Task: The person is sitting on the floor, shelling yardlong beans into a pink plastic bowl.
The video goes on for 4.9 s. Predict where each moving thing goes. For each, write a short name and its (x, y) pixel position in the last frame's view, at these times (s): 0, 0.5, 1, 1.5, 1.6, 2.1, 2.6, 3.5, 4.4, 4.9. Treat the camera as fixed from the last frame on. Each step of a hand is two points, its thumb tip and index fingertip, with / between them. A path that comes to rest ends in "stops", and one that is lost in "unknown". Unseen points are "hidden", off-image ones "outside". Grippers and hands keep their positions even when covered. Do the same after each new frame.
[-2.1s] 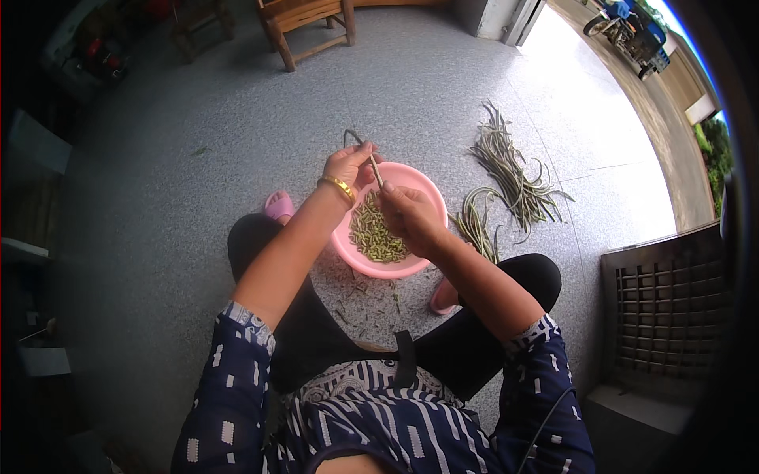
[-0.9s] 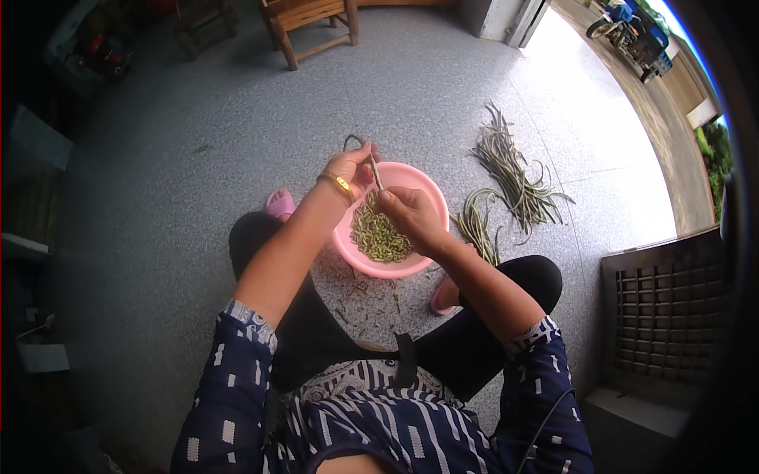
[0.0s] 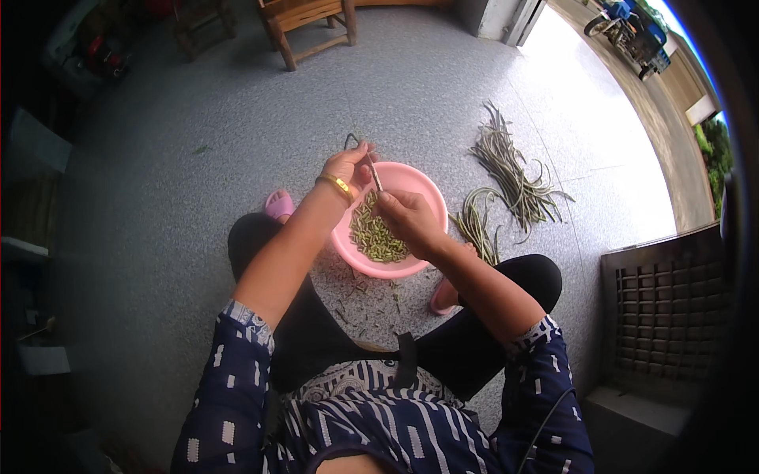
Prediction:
right hand: (382, 195)/(379, 214) (392, 202)/(388, 211) (382, 195)/(377, 205) (401, 192)/(395, 201) (401, 183)/(391, 199) (373, 208)/(376, 210) (392, 191)/(386, 206) (398, 183)/(391, 201) (396, 186)/(381, 199) (379, 200)/(378, 207)

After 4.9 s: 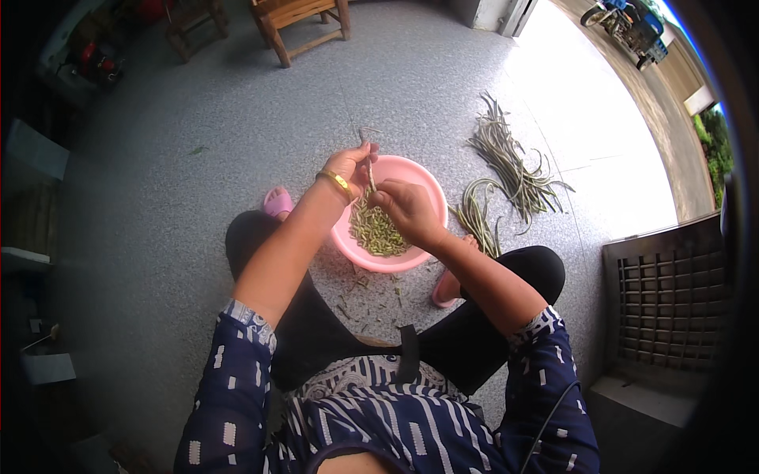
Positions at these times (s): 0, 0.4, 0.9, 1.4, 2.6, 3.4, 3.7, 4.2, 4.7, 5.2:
yardlong bean: (368, 159) (360, 152) (370, 159) (368, 152) (363, 147) (352, 143) (357, 137) (370, 144) (357, 137) (367, 150)
right hand: (377, 194)/(376, 201) (392, 190)/(388, 202) (382, 185)/(377, 200) (394, 184)/(389, 193) (399, 178)/(386, 181) (372, 212)/(374, 203) (395, 181)/(387, 193) (374, 195)/(376, 196) (364, 238)/(368, 243) (382, 190)/(381, 198)

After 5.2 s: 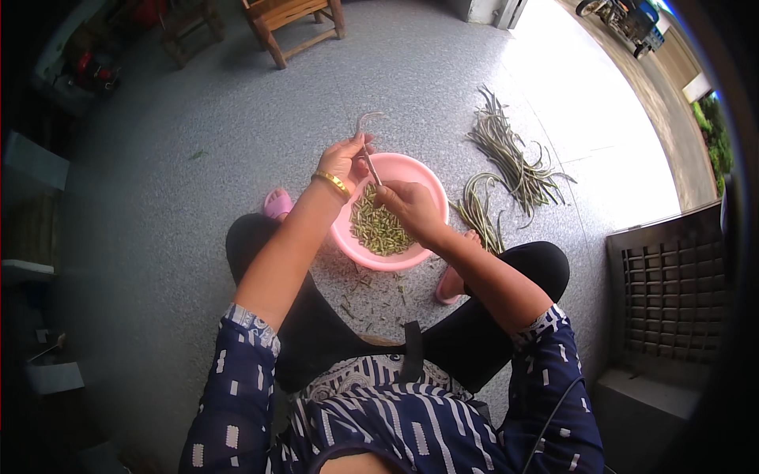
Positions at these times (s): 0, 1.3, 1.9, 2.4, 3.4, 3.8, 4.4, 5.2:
left hand: (360, 135)/(369, 140) (365, 142)/(372, 143) (359, 142)/(363, 144) (371, 140)/(375, 143) (371, 145)/(375, 148) (367, 142)/(370, 144) (367, 147)/(370, 149) (377, 149)/(380, 153)
right hand: (380, 190)/(379, 198) (389, 186)/(384, 202) (363, 220)/(364, 217) (379, 185)/(377, 197) (377, 195)/(380, 196) (390, 199)/(389, 207) (365, 213)/(369, 208) (380, 186)/(381, 198)

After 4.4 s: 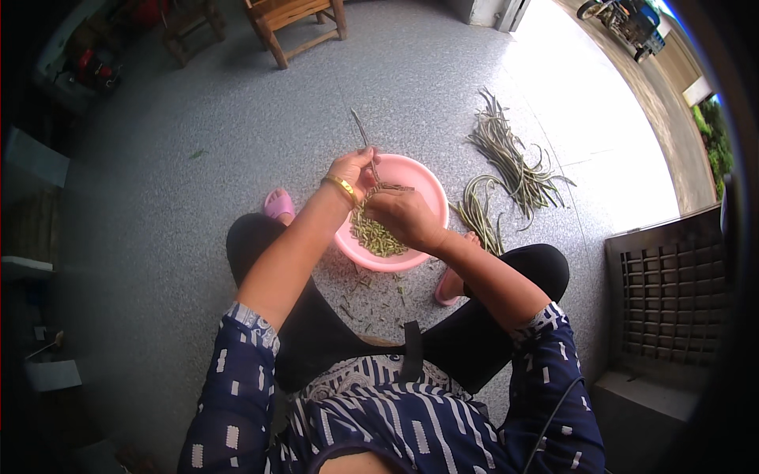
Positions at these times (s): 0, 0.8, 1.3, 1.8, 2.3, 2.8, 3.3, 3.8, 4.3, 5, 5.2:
yardlong bean: (366, 145) (381, 147) (370, 138) (375, 151) (374, 145) (379, 154) (380, 149) (383, 154) (382, 152) (369, 152) (378, 157)
left hand: (370, 147)/(373, 149) (381, 150)/(383, 153) (372, 143)/(374, 145) (378, 144)/(383, 144) (374, 142)/(378, 144) (379, 150)/(384, 150) (377, 147)/(382, 149) (382, 153)/(388, 152) (381, 151)/(387, 150) (368, 140)/(373, 143) (376, 143)/(380, 144)
right hand: (368, 213)/(372, 208) (383, 187)/(384, 199) (382, 210)/(379, 220) (383, 189)/(384, 199) (394, 195)/(389, 203) (388, 183)/(383, 200) (396, 189)/(390, 199) (384, 187)/(386, 196) (395, 182)/(395, 196) (380, 225)/(380, 234) (395, 188)/(393, 200)

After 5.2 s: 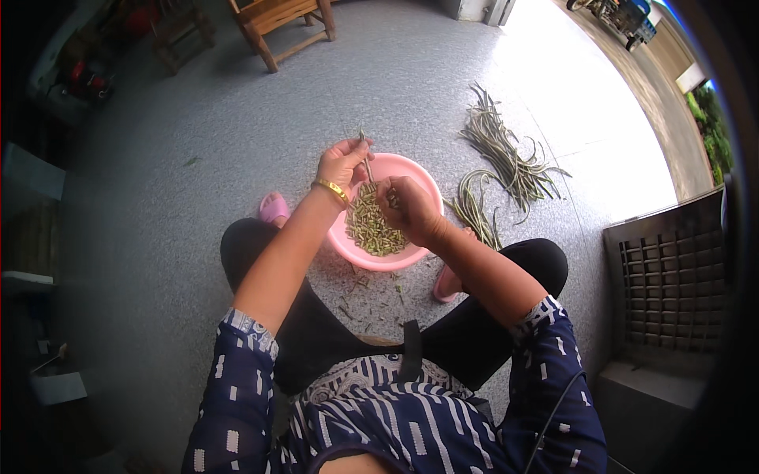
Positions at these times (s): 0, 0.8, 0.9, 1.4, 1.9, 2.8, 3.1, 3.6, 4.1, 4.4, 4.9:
right hand: (385, 188)/(384, 200) (368, 232)/(369, 243) (378, 210)/(379, 217) (379, 182)/(374, 197) (392, 185)/(389, 190) (365, 211)/(368, 206) (385, 190)/(384, 197) (376, 184)/(380, 192) (391, 185)/(386, 191) (384, 176)/(378, 193) (375, 193)/(376, 191)

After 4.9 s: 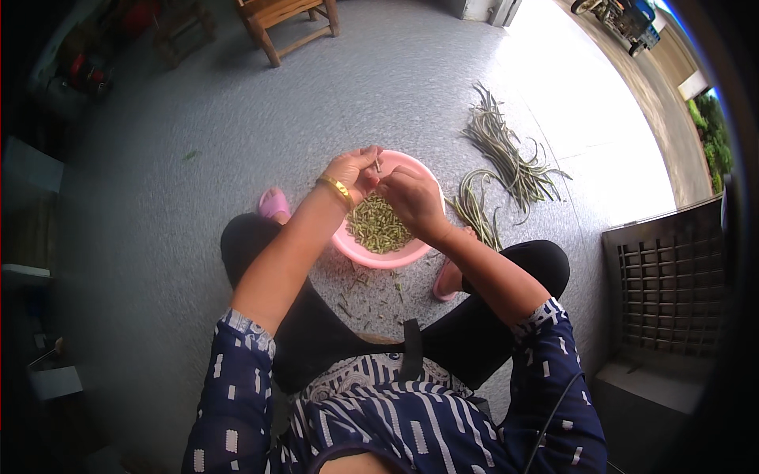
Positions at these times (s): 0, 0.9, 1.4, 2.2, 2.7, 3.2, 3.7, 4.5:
yardlong bean: (377, 166) (374, 159) (390, 162) (389, 162) (404, 161) (395, 175) (396, 167) hidden
left hand: (375, 146)/(381, 150) (372, 145)/(377, 147) (385, 153)/(392, 154) (384, 150)/(389, 155) (402, 152)/(389, 158) (393, 161)/(393, 168) (400, 157)/(386, 161) (387, 313)/(384, 313)
right hand: (382, 189)/(382, 187) (378, 190)/(374, 196) (402, 169)/(396, 178) (389, 172)/(386, 172) (411, 160)/(403, 172) (409, 172)/(401, 177) (401, 168)/(398, 176) (420, 160)/(414, 165)

